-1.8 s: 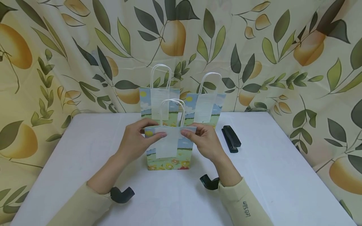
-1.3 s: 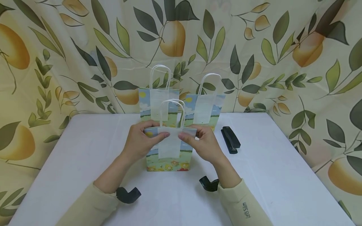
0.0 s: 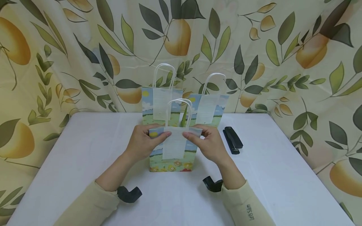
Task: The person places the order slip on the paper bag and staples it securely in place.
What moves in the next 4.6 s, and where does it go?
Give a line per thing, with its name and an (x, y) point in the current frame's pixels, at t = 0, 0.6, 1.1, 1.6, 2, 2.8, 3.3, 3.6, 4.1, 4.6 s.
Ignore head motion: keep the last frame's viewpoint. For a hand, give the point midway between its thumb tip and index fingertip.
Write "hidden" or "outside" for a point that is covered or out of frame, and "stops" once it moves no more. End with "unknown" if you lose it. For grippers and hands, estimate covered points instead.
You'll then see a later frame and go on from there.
black stapler: (233, 140) (233, 140) (233, 140) (232, 141) (230, 141) (229, 142) (224, 136) (223, 133) (222, 127) (214, 127)
right hand: (190, 132) (221, 121) (239, 127) (243, 137) (238, 138) (237, 137) (233, 133) (228, 132) (226, 127) (219, 127)

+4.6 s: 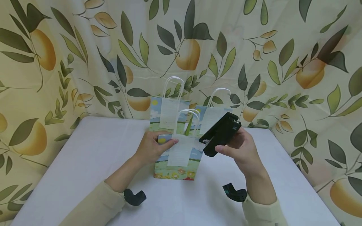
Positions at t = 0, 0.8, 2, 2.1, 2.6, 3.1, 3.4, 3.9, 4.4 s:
black stapler: (220, 134) (200, 126) (188, 128) (188, 129) (189, 129) stops
right hand: (223, 136) (202, 129) (191, 132) stops

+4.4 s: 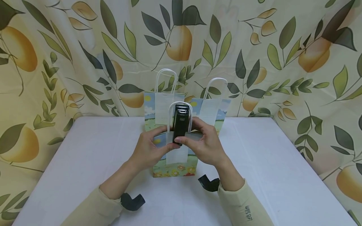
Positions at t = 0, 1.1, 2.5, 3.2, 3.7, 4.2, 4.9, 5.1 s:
black stapler: (181, 124) (180, 124) (179, 122) (181, 126) (185, 128) (201, 117) (222, 104) (226, 103)
right hand: (184, 131) (184, 135) (182, 135) (184, 137) (189, 131) (201, 122) (224, 107) (229, 104)

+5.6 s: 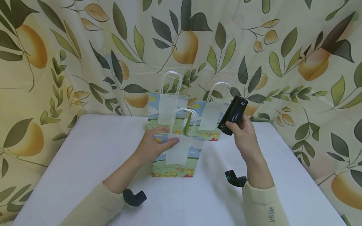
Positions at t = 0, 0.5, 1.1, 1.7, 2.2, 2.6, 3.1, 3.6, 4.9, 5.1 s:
black stapler: (232, 116) (242, 122) (239, 132) (234, 142) (232, 147) stops
left hand: (185, 141) (185, 140) (184, 139) (184, 138) (184, 139) (184, 139) (184, 139) (181, 141) (169, 163) (165, 159)
right hand: (237, 113) (248, 118) (243, 128) (241, 137) (239, 143) (240, 145) (240, 143) (243, 140) (194, 165) (193, 162)

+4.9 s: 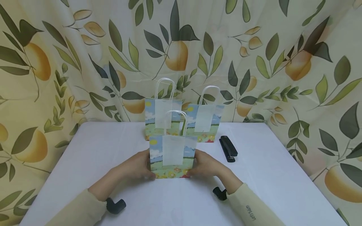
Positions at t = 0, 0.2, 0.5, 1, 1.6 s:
landscape-print paper gift bag: (172, 157) (169, 154) (163, 147) (160, 143) (162, 139)
white paper order slip: (173, 151) (171, 146) (164, 140) (160, 135) (162, 132)
left hand: (165, 164) (162, 160) (157, 156) (154, 150) (153, 149)
right hand: (190, 165) (189, 162) (183, 155) (182, 151) (182, 147)

